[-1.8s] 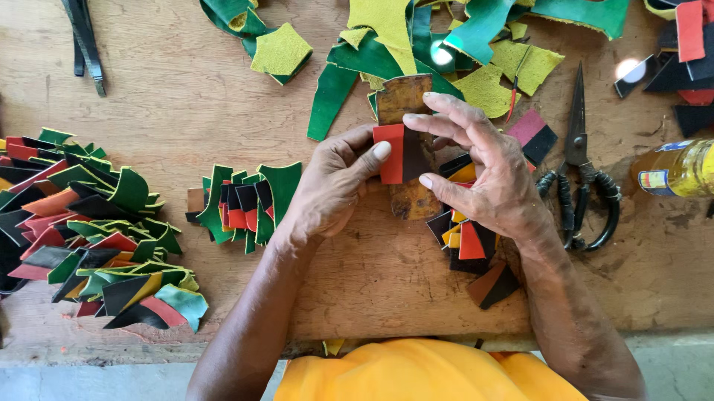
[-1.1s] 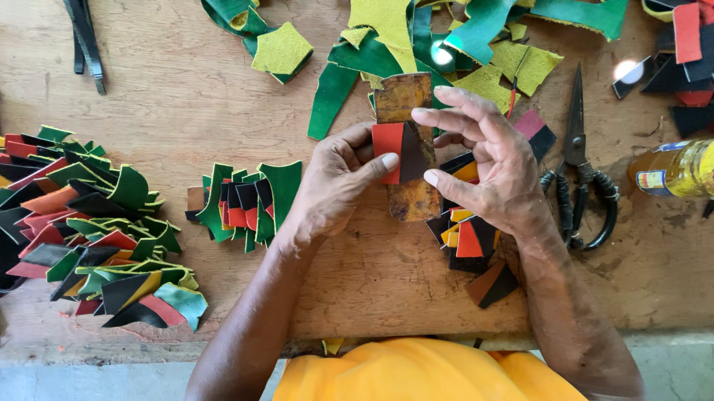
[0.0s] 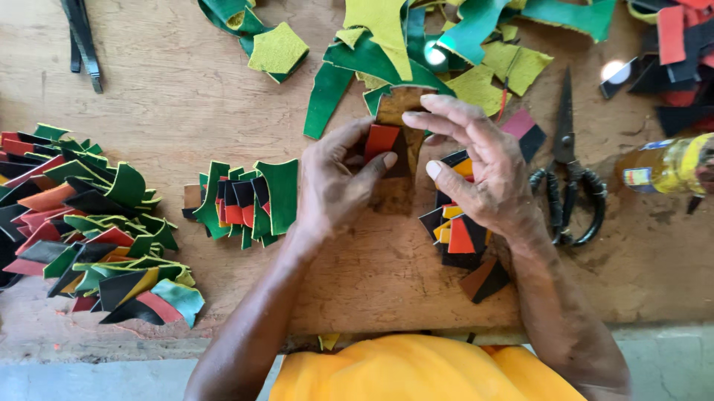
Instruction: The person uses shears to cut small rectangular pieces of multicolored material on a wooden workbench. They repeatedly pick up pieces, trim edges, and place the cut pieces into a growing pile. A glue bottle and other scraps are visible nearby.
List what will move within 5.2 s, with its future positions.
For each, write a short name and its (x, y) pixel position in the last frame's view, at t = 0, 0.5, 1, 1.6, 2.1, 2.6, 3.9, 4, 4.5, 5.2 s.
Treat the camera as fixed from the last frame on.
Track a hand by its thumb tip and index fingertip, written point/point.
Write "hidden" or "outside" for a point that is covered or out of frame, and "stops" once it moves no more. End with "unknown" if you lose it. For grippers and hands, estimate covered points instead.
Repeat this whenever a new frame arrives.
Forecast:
red and dark brown leather patch: (387, 147) (403, 142) (492, 145) (501, 121) (518, 98) (519, 95) (512, 99) (513, 99) (520, 111) (521, 111)
stained brown rectangular template: (397, 150) (414, 153) (431, 167) (455, 186) (485, 176) (489, 171) (483, 171) (484, 172) hidden hidden
black shears with wrapped handles: (566, 162) (566, 162) (566, 162) (547, 210) (536, 217) (531, 213) (522, 213) (526, 215) (535, 207) (537, 205)
left hand: (391, 160)/(382, 123) (398, 152)/(392, 143) (493, 154)/(476, 112) (507, 132)/(500, 89) (525, 130)/(531, 67) (526, 127)/(533, 62) (515, 128)/(523, 63) (516, 131)/(524, 66) (525, 145)/(541, 78) (522, 143)/(540, 79)
right hand: (429, 167)/(432, 102) (444, 183)/(445, 131) (539, 220)/(576, 201) (503, 242)/(509, 236) (488, 264)/(482, 221) (485, 254)/(487, 239) (477, 233)/(484, 235) (477, 234)/(484, 236) (484, 223)/(491, 224) (483, 218)/(489, 222)

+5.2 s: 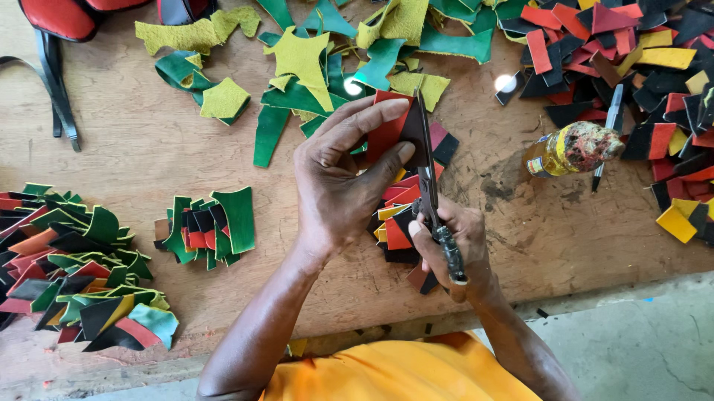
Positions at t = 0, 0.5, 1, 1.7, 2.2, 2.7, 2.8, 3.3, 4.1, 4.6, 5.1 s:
red and dark brown leather patch: (398, 128) (396, 127) (398, 130) (395, 134) (365, 178) (348, 171) (347, 169) (351, 172) stops
stained brown rectangular template: hidden hidden hidden hidden (383, 162) (357, 178) (355, 174) (362, 172) (362, 166) stops
black shears with wrapped handles: (431, 198) (429, 200) (429, 198) (437, 193) (496, 182) (456, 179) stops
left hand: (408, 152)/(401, 104) (409, 151)/(400, 100) (407, 155)/(405, 106) (408, 156)/(401, 112) (372, 194)/(356, 151) (353, 180)/(348, 158) (352, 177)/(347, 154) (355, 189)/(351, 160) (340, 167)/(349, 154) (339, 165)/(346, 147) (350, 174)/(347, 156)
right hand: (414, 224)/(420, 227) (412, 233)/(416, 228) (411, 227)/(417, 227) (418, 220)/(433, 225) (484, 210)/(511, 212) (480, 189)/(495, 170) (433, 184)/(438, 156) (366, 164)/(371, 136) (367, 158)/(372, 141) (366, 156)/(372, 142) (362, 166)/(372, 142)

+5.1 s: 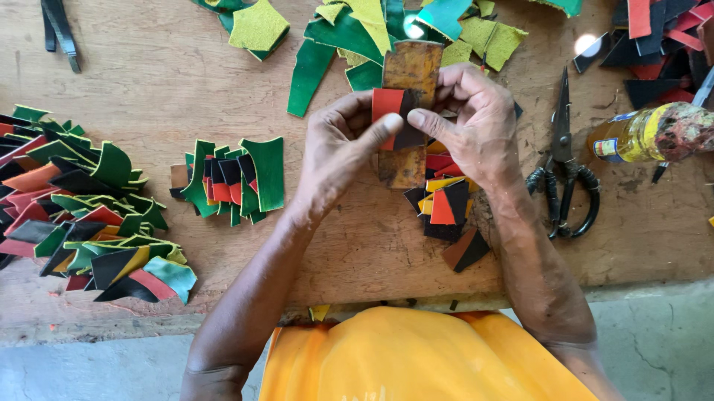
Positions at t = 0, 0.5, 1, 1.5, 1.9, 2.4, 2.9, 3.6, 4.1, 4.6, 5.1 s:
red and dark brown leather patch: (398, 117) (296, 66) (343, 90) (356, 99) (358, 103) (357, 103) (348, 98) (353, 101) (367, 111) (363, 118) (347, 101)
stained brown rectangular template: (407, 115) (308, 61) (353, 85) (366, 96) (367, 98) (367, 98) (358, 93) (363, 98) (378, 109) (377, 120) (366, 102)
long tapered green leather scrap: hidden (419, 101) (419, 101) (419, 101) (419, 101) (454, 89) (470, 46) (436, 112) (411, 117) (432, 102) (432, 50)
left hand: (393, 124)/(390, 101) (301, 68)/(285, 53) (348, 91)/(336, 72) (361, 101)/(351, 82) (361, 103)/(351, 85) (360, 103)/(350, 84) (351, 98)/(342, 80) (357, 102)/(348, 84) (371, 114)/(366, 92) (366, 118)/(360, 102) (356, 99)/(346, 88)
right hand: (410, 116)/(426, 87) (499, 62)/(506, 49) (453, 86)/(468, 63) (457, 45)/(467, 35) (403, 120)/(413, 87) (437, 83)/(451, 77) (477, 73)/(488, 47) (440, 107)/(451, 60) (414, 104)/(429, 78) (437, 87)/(447, 51) (436, 55)/(453, 8)

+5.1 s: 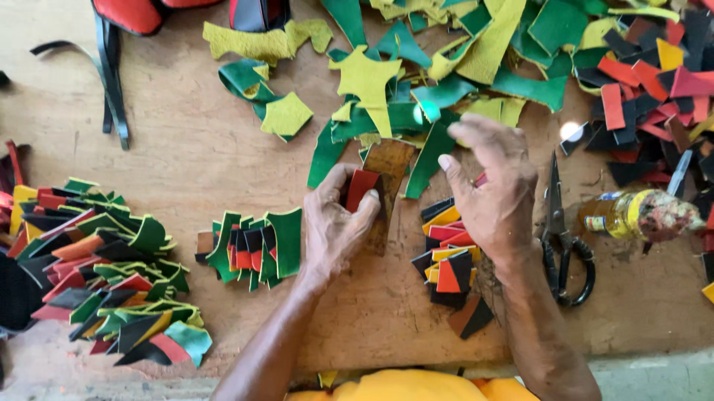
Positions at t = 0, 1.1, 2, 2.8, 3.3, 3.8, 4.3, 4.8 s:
red and dark brown leather patch: (365, 190) (358, 183) (369, 190) (373, 191) (373, 192) (372, 192) (380, 194) (380, 194)
stained brown rectangular template: (382, 192) (369, 180) (382, 193) (386, 193) (387, 194) (387, 187) (404, 178) (404, 178)
wide triangular green leather scrap: hidden (414, 162) (400, 186) (403, 187) (403, 189) (407, 184) (426, 206) (464, 204)
left hand: (373, 190)/(364, 178) (365, 182)/(357, 166) (375, 191)/(370, 175) (378, 191)/(374, 174) (380, 191)/(375, 176) (379, 192)/(368, 171) (418, 217)/(406, 173) (459, 220)/(454, 200)
right hand: (442, 158)/(455, 128) (420, 172)/(416, 166) (410, 195)/(416, 188) (412, 195)/(419, 192) (412, 196)/(421, 193) (418, 193)/(422, 191) (436, 213)/(433, 203) (525, 284)/(573, 258)

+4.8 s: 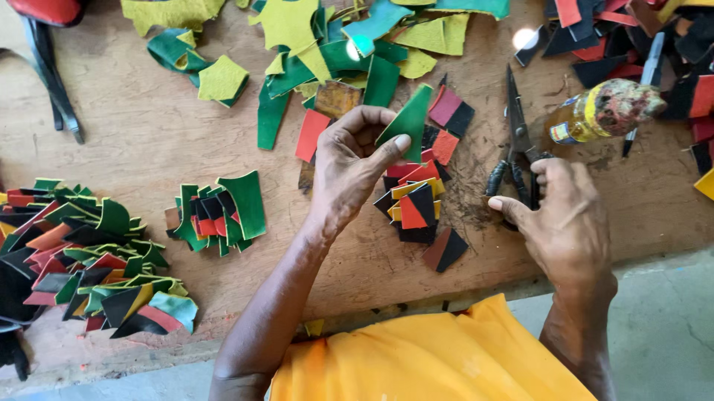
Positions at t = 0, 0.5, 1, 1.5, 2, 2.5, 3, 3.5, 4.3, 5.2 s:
black shears with wrapped handles: (521, 148) (549, 149) (431, 171) (419, 159) (420, 158) (419, 158) (422, 157) (420, 158) (421, 158) (427, 160)
wide triangular green leather scrap: (408, 125) (385, 93) (370, 56) (361, 52) (361, 54) (360, 54) (361, 53) (356, 54) (361, 59) (369, 67)
left hand: (405, 143)/(398, 123) (389, 119)/(384, 77) (386, 84)/(363, 28) (378, 82)/(355, 26) (379, 86)/(357, 28) (376, 81)/(357, 26) (376, 84)/(359, 28) (373, 81)/(353, 26) (377, 83)/(359, 31) (386, 95)/(367, 37)
right hand: (494, 202)/(538, 165) (538, 201)/(537, 174) (421, 226)/(416, 195) (406, 211)/(422, 203) (407, 213)/(418, 201) (405, 209)/(419, 202) (407, 203)/(420, 198) (409, 210)/(415, 199) (410, 204)/(415, 198) (412, 198)/(414, 192)

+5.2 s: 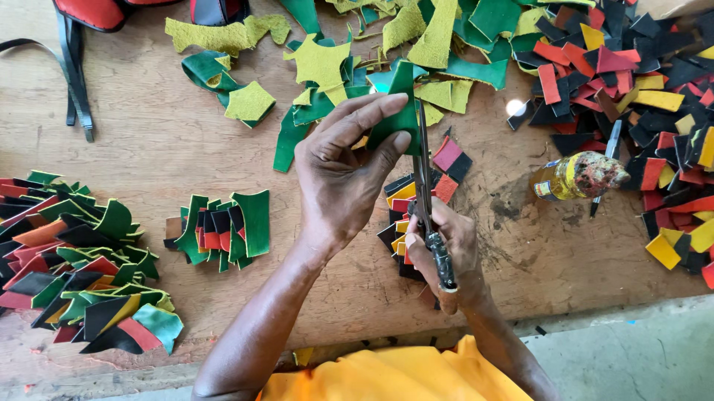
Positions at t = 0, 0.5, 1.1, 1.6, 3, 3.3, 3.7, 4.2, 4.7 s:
black shears with wrapped handles: (425, 203) (424, 201) (428, 200) (424, 197) (424, 193) (425, 195) (431, 189) (475, 167) (469, 182)
wide triangular green leather scrap: (397, 118) (396, 118) (404, 126) (405, 128) (405, 129) (408, 130) (416, 145) (416, 143) (392, 174)
left hand: (407, 141)/(401, 96) (405, 140)/(399, 95) (410, 148)/(410, 109) (411, 148)/(412, 110) (411, 153)/(411, 111) (414, 156)/(409, 104) (419, 170)/(421, 122) (422, 168)/(414, 117) (364, 185)/(360, 153)
right hand: (410, 235)/(412, 229) (408, 233)/(412, 232) (409, 240)/(409, 222) (407, 227)/(410, 221) (405, 221)/(410, 220) (405, 221)/(412, 224) (402, 219)/(415, 222) (452, 189)/(488, 197) (395, 180)/(397, 148)

